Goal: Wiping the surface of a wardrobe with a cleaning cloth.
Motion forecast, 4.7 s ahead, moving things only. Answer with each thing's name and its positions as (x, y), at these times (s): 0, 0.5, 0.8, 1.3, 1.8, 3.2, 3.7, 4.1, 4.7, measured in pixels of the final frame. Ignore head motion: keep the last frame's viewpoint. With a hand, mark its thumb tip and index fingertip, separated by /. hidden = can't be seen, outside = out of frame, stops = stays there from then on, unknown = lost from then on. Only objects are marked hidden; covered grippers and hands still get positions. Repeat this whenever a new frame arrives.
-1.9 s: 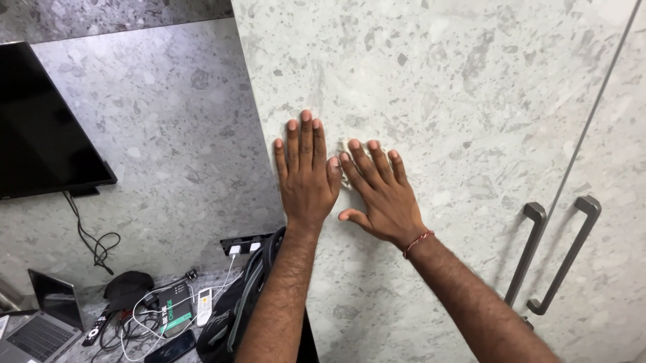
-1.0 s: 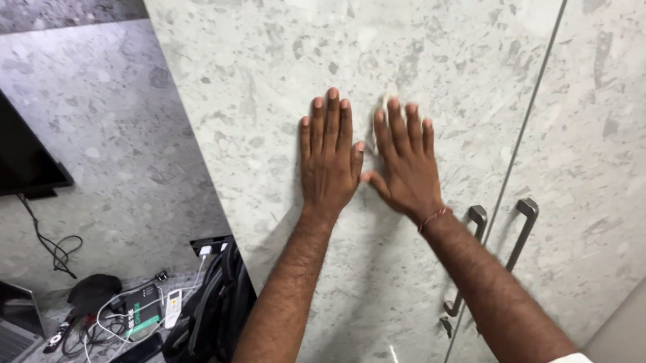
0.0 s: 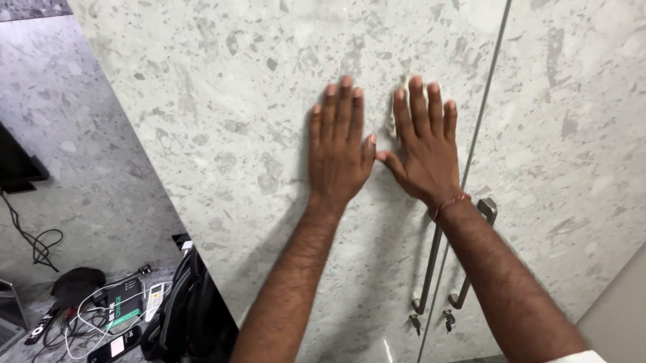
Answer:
small white cleaning cloth: (408, 109) (436, 127) (472, 76) (520, 51) (507, 112) (555, 137) (617, 37) (582, 139) outside
left hand: (374, 132)/(356, 89) (394, 130)/(372, 90) (399, 131)/(378, 90) (406, 129)/(387, 90) (473, 114)/(462, 68) (517, 94)/(513, 51) (518, 91)/(511, 48) (517, 94)/(509, 52) (626, 104)/(638, 56)
right hand: (373, 154)/(400, 91) (407, 168)/(428, 109) (436, 120)/(470, 54) (478, 90)/(521, 24) (471, 146)/(501, 91) (525, 174)/(544, 121) (571, 81)/(604, 15) (546, 172)/(572, 123) (633, 93)/outside

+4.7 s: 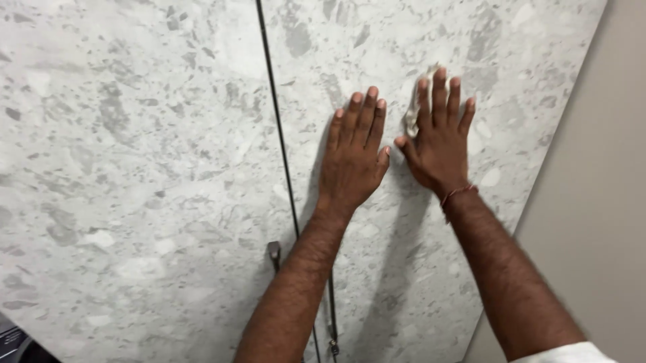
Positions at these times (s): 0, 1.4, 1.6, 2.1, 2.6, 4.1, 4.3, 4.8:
small white cleaning cloth: (427, 105) (482, 89) (486, 97) (531, 88) (536, 112) (543, 84) (520, 115) (474, 85)
left hand: (389, 146)/(380, 101) (389, 151)/(370, 107) (390, 140)/(372, 95) (388, 143)/(372, 100) (388, 145)/(371, 100) (451, 125)/(445, 75) (447, 138)/(440, 91) (370, 145)/(341, 98)
right hand: (391, 135)/(423, 82) (446, 122)/(478, 63) (450, 131)/(485, 73) (496, 112)/(532, 62) (504, 131)/(538, 87) (501, 111)/(545, 54) (481, 142)/(525, 87) (435, 121)/(471, 58)

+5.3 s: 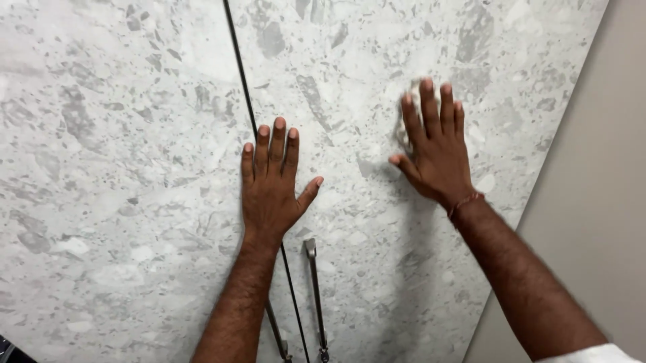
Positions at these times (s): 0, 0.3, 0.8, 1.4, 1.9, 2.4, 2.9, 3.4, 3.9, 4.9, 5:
small white cleaning cloth: (417, 117) (383, 133) (331, 107) (274, 120) (242, 151) (207, 191) (155, 140) (124, 143) (126, 223) outside outside
left hand: (322, 176)/(292, 130) (299, 177)/(271, 131) (290, 179)/(260, 136) (218, 187)/(169, 146) (210, 197)/(169, 156) (201, 206)/(162, 165) (149, 211)/(97, 172) (106, 223)/(51, 179) (64, 235)/(5, 194) (19, 255)/outside outside
right hand: (386, 156)/(405, 95) (357, 169)/(379, 105) (302, 158)/(318, 91) (248, 173)/(259, 108) (222, 198)/(228, 134) (195, 236)/(191, 179) (132, 181)/(142, 117) (100, 188)/(114, 119) (108, 263)/(111, 204) outside outside

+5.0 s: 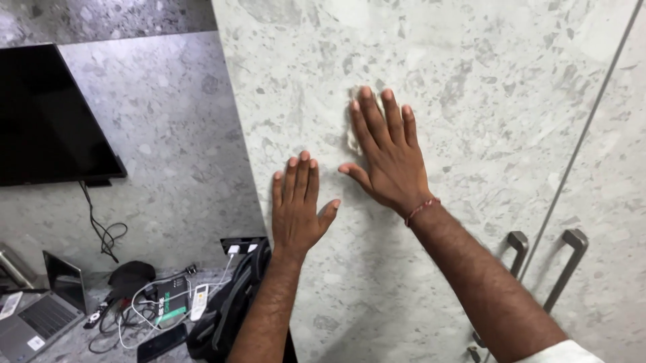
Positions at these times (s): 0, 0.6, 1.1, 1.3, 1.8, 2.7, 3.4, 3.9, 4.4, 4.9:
small white cleaning cloth: (365, 123) (315, 124) (309, 200) (301, 152) (302, 206) (349, 144) (397, 110) (436, 126) (454, 175) (483, 181)
left hand: (340, 200)/(314, 161) (305, 201)/(286, 163) (292, 200)/(280, 167) (281, 186)/(264, 146) (272, 152)/(255, 114) (287, 163)/(265, 125) (361, 145)/(325, 99) (404, 170)/(375, 124) (417, 167)/(398, 124) (430, 170)/(407, 125)
right hand: (335, 171)/(353, 106) (285, 172)/(304, 103) (287, 244)/(299, 180) (274, 191)/(288, 125) (281, 244)/(295, 186) (318, 180)/(343, 122) (354, 151)/(394, 86) (399, 163)/(432, 103) (421, 204)/(452, 154) (448, 215)/(480, 161)

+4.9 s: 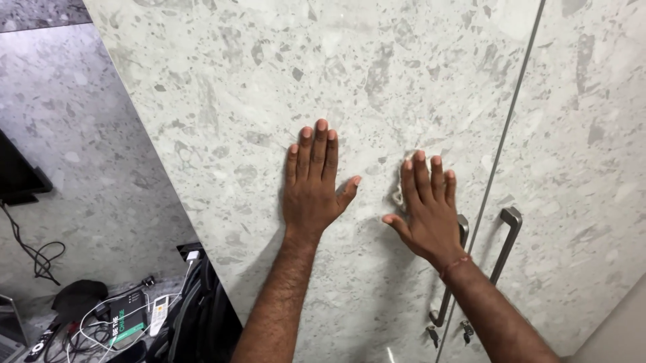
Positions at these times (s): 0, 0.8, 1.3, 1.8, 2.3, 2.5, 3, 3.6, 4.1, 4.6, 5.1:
small white cleaning cloth: (412, 182) (491, 130) (494, 145) (531, 150) (568, 132) (562, 159) (592, 142) outside outside outside outside
left hand: (360, 175)/(331, 132) (380, 169)/(352, 130) (458, 137)/(450, 89) (520, 121)/(514, 77) (533, 122)/(525, 81) (536, 120)/(527, 78) (543, 125)/(534, 83) (597, 124)/(598, 80) (611, 127)/(598, 84) (605, 126)/(591, 84) (615, 124)/(599, 81)
right hand: (382, 218)/(407, 162) (455, 156)/(497, 103) (459, 173)/(495, 122) (500, 183)/(523, 129) (535, 167)/(561, 110) (533, 190)/(555, 137) (557, 174)/(588, 121) (612, 127)/outside outside (632, 164)/outside outside

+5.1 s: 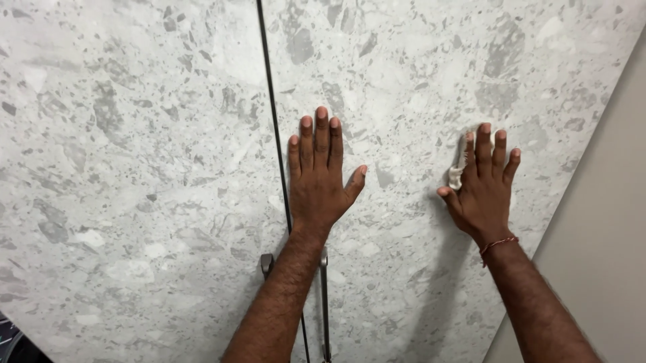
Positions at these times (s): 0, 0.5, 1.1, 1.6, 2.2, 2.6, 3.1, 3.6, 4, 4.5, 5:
small white cleaning cloth: (469, 160) (517, 144) (539, 147) (558, 139) (551, 105) (512, 136) (410, 132) (326, 146) (282, 157) (246, 159) (207, 142)
left hand: (365, 163)/(332, 119) (372, 156)/(340, 112) (457, 150)/(439, 99) (451, 150)/(433, 99) (454, 147)/(436, 97) (457, 151)/(440, 99) (381, 158)/(354, 109) (305, 177)/(272, 131) (259, 185)/(221, 142) (224, 194)/(185, 151) (217, 204)/(180, 162)
right hand: (435, 185)/(470, 130) (480, 161)/(527, 111) (502, 165)/(548, 116) (525, 157)/(576, 109) (513, 132)/(560, 73) (472, 165)/(511, 104) (378, 175)/(395, 109) (302, 192)/(309, 126) (257, 204)/(271, 136) (217, 203)/(238, 134) (178, 194)/(196, 121)

